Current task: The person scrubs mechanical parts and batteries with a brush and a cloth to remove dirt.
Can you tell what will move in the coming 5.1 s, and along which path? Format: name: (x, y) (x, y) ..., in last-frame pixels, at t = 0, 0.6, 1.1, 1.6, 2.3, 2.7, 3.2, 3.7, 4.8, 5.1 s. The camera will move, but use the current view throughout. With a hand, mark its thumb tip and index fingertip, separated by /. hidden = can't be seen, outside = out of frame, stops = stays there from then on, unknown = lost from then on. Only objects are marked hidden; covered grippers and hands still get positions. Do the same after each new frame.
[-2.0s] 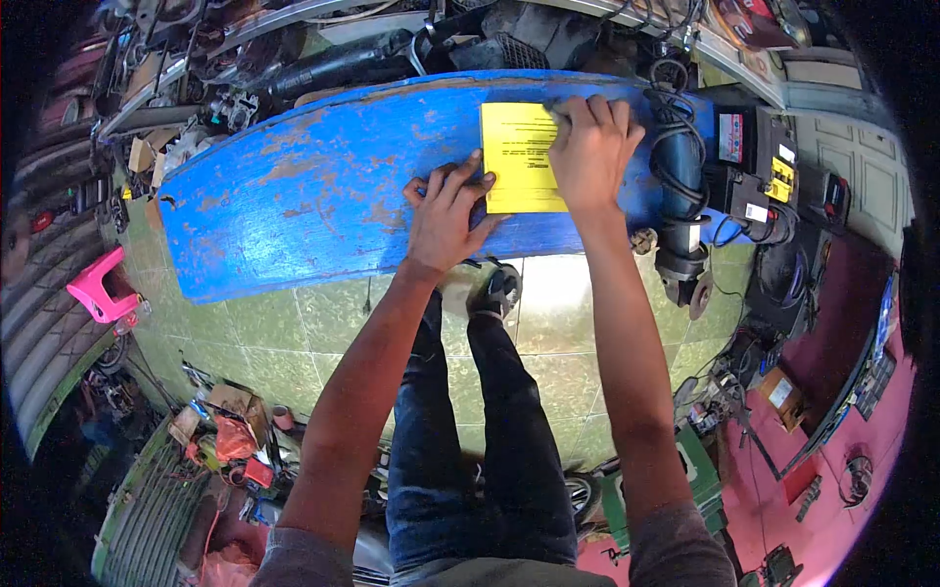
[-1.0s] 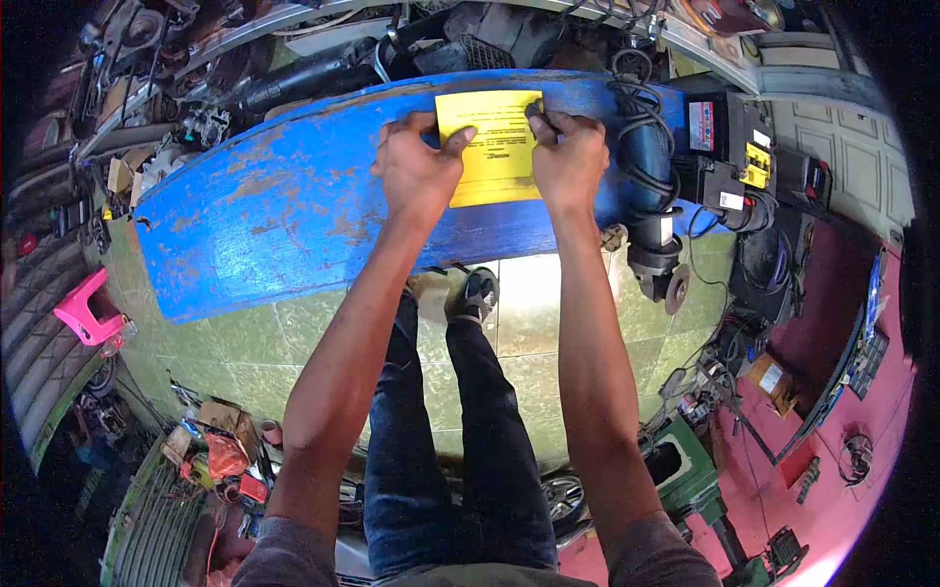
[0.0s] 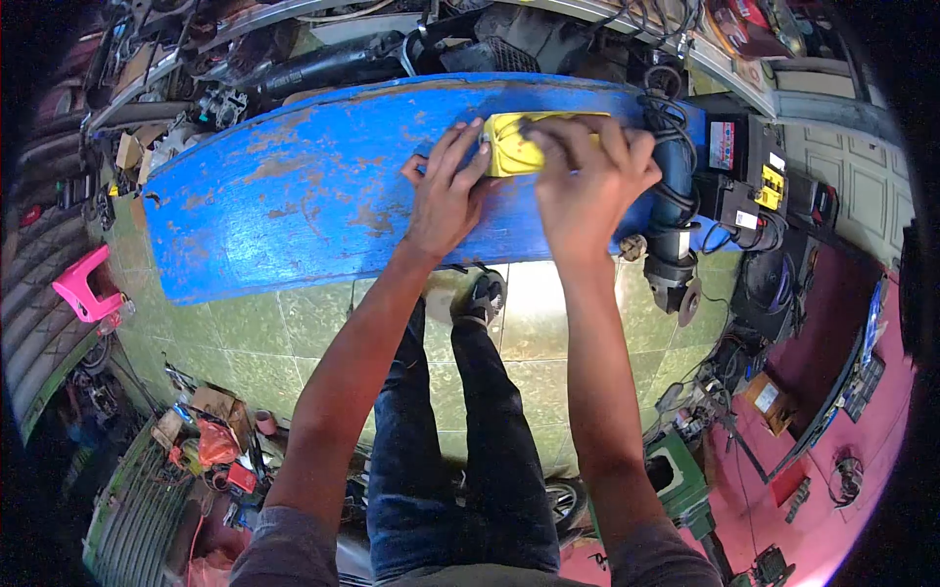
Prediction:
yellow Motobatt battery: (546, 144) (548, 147) (550, 146) (549, 144) (548, 146) (550, 146) (548, 149) (551, 147) (542, 175) (541, 175)
small dark scrubbing cloth: (532, 132) (553, 138) (520, 173) (489, 157) (487, 160) (512, 158) (584, 156) (603, 125) (552, 218) (541, 202)
left hand: (492, 182)/(492, 148) (490, 181)/(495, 148) (489, 182)/(495, 148) (491, 184)/(494, 151) (485, 183)/(495, 149) (489, 183)/(491, 149) (487, 183)/(491, 149) (498, 178)/(482, 152) (492, 230)/(492, 194) (491, 231)/(498, 199)
right hand: (545, 141)/(543, 130) (551, 150)/(541, 140) (528, 178)/(520, 164) (524, 167)/(512, 157) (518, 176)/(505, 172) (538, 179)/(528, 161) (601, 173)/(596, 157) (614, 132)/(623, 128) (561, 228)/(566, 217) (551, 217)/(553, 199)

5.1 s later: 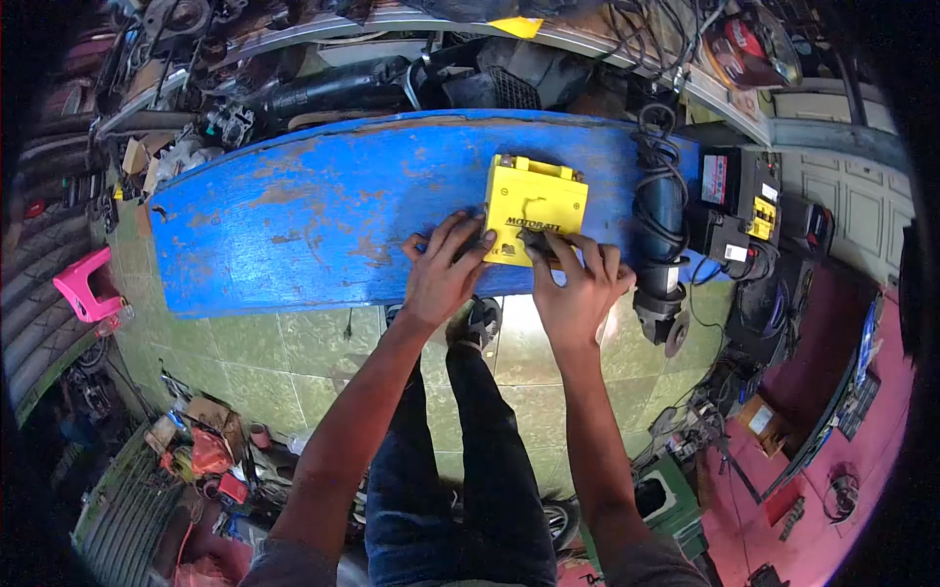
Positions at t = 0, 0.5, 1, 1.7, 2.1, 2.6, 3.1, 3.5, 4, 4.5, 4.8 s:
small dark scrubbing cloth: (533, 241) (544, 214) (508, 166) (485, 252) (547, 243) (519, 247) (542, 172) (509, 180) (589, 215) (481, 249) (599, 230)
left hand: (485, 265)/(493, 235) (481, 265)/(496, 235) (482, 264)/(493, 237) (481, 263)/(482, 244) stops
right hand: (543, 255)/(544, 238) (548, 222)/(546, 210) (521, 188)/(510, 179) (504, 266)/(490, 264) (551, 263)/(543, 252) (534, 258)/(522, 250) (553, 192)/(547, 179) (540, 195)/(527, 180) (588, 233)/(583, 224) (506, 260)/(499, 253) (598, 237)/(606, 226)

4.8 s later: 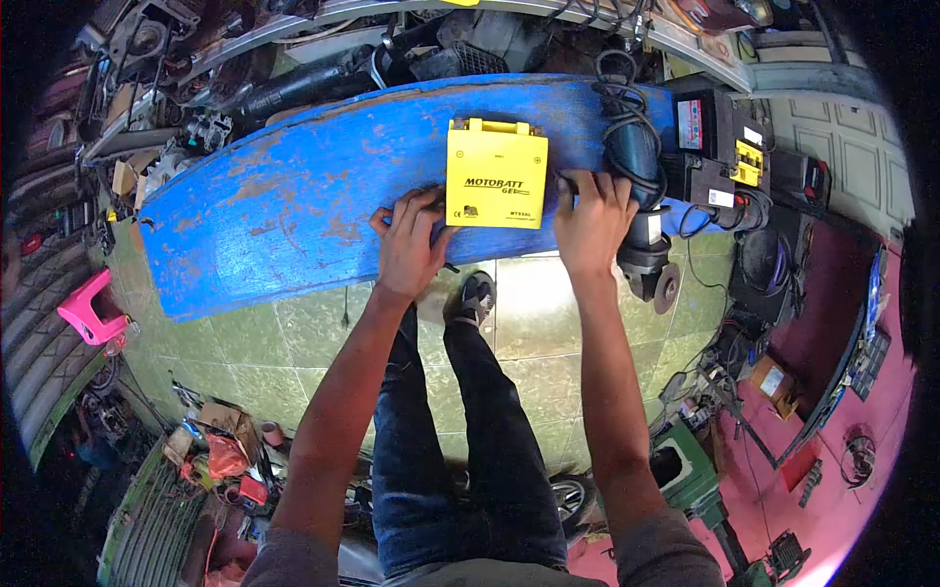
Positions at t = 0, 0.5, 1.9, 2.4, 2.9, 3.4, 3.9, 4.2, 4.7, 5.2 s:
left hand: (453, 232)/(442, 208) (468, 221)/(487, 125) unknown
right hand: (567, 191)/(573, 179) (520, 221)/(517, 123) unknown

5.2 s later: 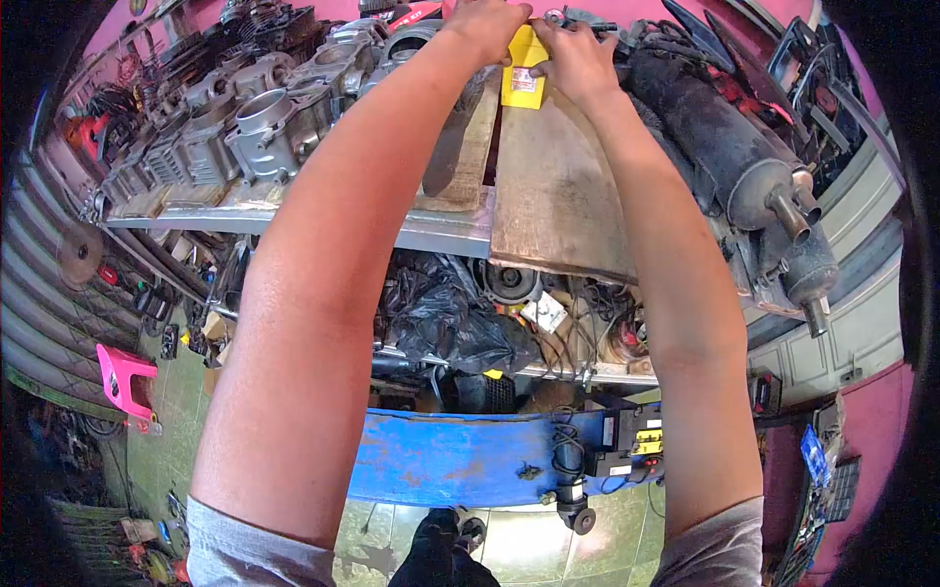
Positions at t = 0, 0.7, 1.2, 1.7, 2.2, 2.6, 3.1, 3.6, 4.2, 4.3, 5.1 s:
black GS battery: (613, 464) (613, 464) (613, 464) (613, 464) (613, 464) (611, 466) (611, 469) (598, 480) (471, 464) (473, 463) (480, 459)
small dark scrubbing cloth: (529, 471) (529, 471) (529, 471) (529, 471) (529, 471) (529, 471) (529, 471) (529, 471) (529, 471) (529, 471) (492, 470)
left hand: (502, 52)/(519, 14) (506, 44)/(522, 15) (505, 32)/(520, 27) (722, 288)/(738, 279) (645, 453)/(651, 441) (598, 480)/(610, 450) (600, 481)/(611, 457) (582, 498)/(595, 469) (463, 476)/(466, 453) (463, 478)/(465, 451) (467, 476)/(454, 452)
right hand: (538, 65)/(534, 21) (539, 62)/(535, 21) (555, 42)/(552, 34) (738, 319)/(736, 270) (649, 463)/(659, 443) (620, 476)/(620, 453) (622, 469)/(621, 456) (615, 483)/(611, 465) (485, 465)/(479, 452) (487, 466)/(482, 450) (492, 473)/(495, 466)

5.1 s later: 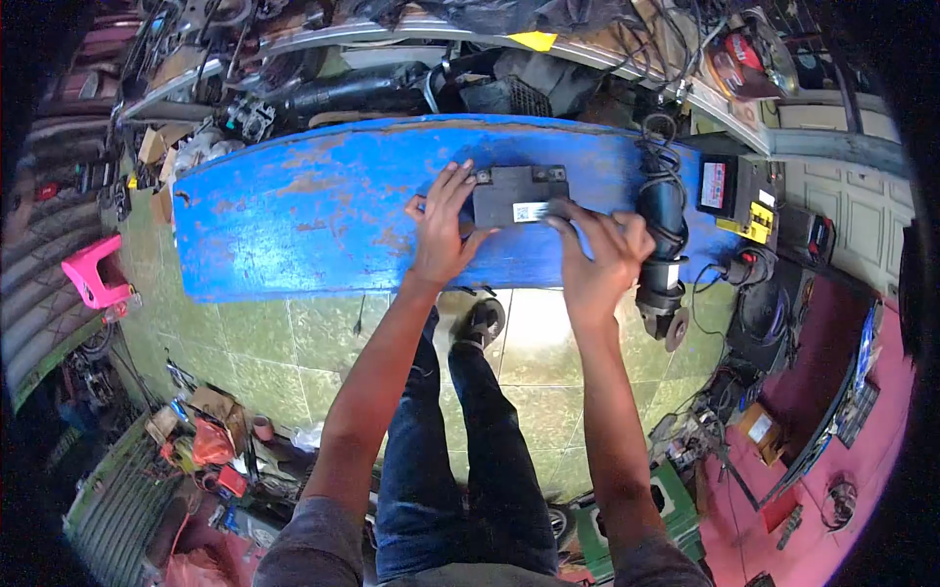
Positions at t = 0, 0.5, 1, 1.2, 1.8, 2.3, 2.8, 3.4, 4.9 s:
small dark scrubbing cloth: (555, 213) (506, 185) (517, 211) (495, 214) (513, 204) (518, 215) (488, 196) (525, 207) (572, 189)
left hand: (496, 229)/(472, 179) (483, 232)/(488, 211) (480, 229)/(476, 205) (480, 228)/(475, 204) (482, 228)/(479, 205) (481, 227)/(480, 202) (481, 228)/(480, 204) (479, 228)/(474, 201) (482, 231)/(472, 199)
right hand: (555, 221)/(562, 204) (513, 195)/(503, 190) (518, 218)/(502, 217) (511, 216)/(494, 216) (512, 214)/(499, 213) (527, 221)/(517, 219) (502, 200)/(487, 198) (518, 209)/(515, 211) (570, 190)/(577, 187)

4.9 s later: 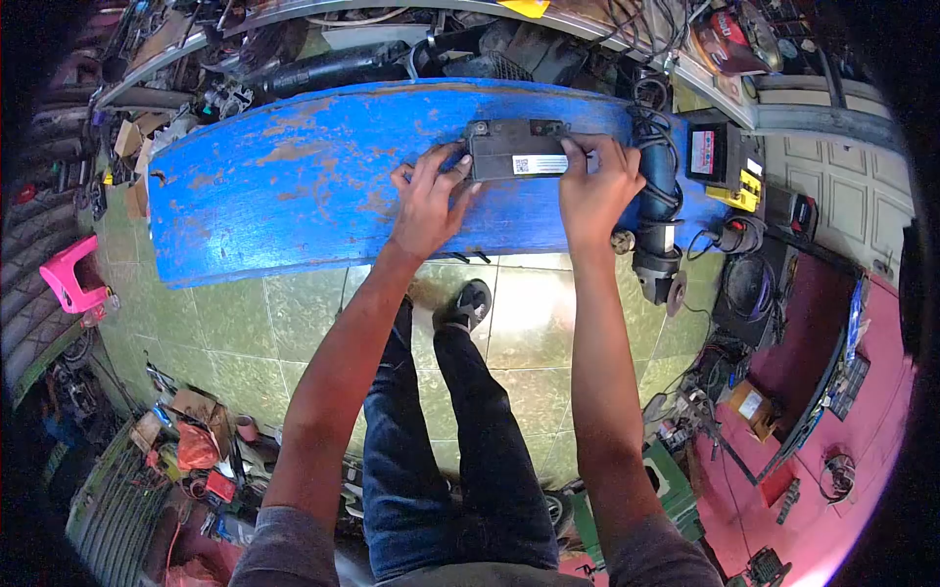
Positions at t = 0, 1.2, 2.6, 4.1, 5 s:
black GS battery: (519, 150) (511, 184) stops
small dark scrubbing cloth: (570, 145) (551, 236) (535, 190) (540, 214) (496, 158)
left hand: (476, 192)/(466, 157) (482, 232)/(457, 217) (470, 227)/(463, 205) stops
right hand: (568, 146)/(575, 143) (544, 241)/(550, 231) (536, 201)/(525, 197) (548, 220)/(547, 217) (510, 167)/(506, 164)

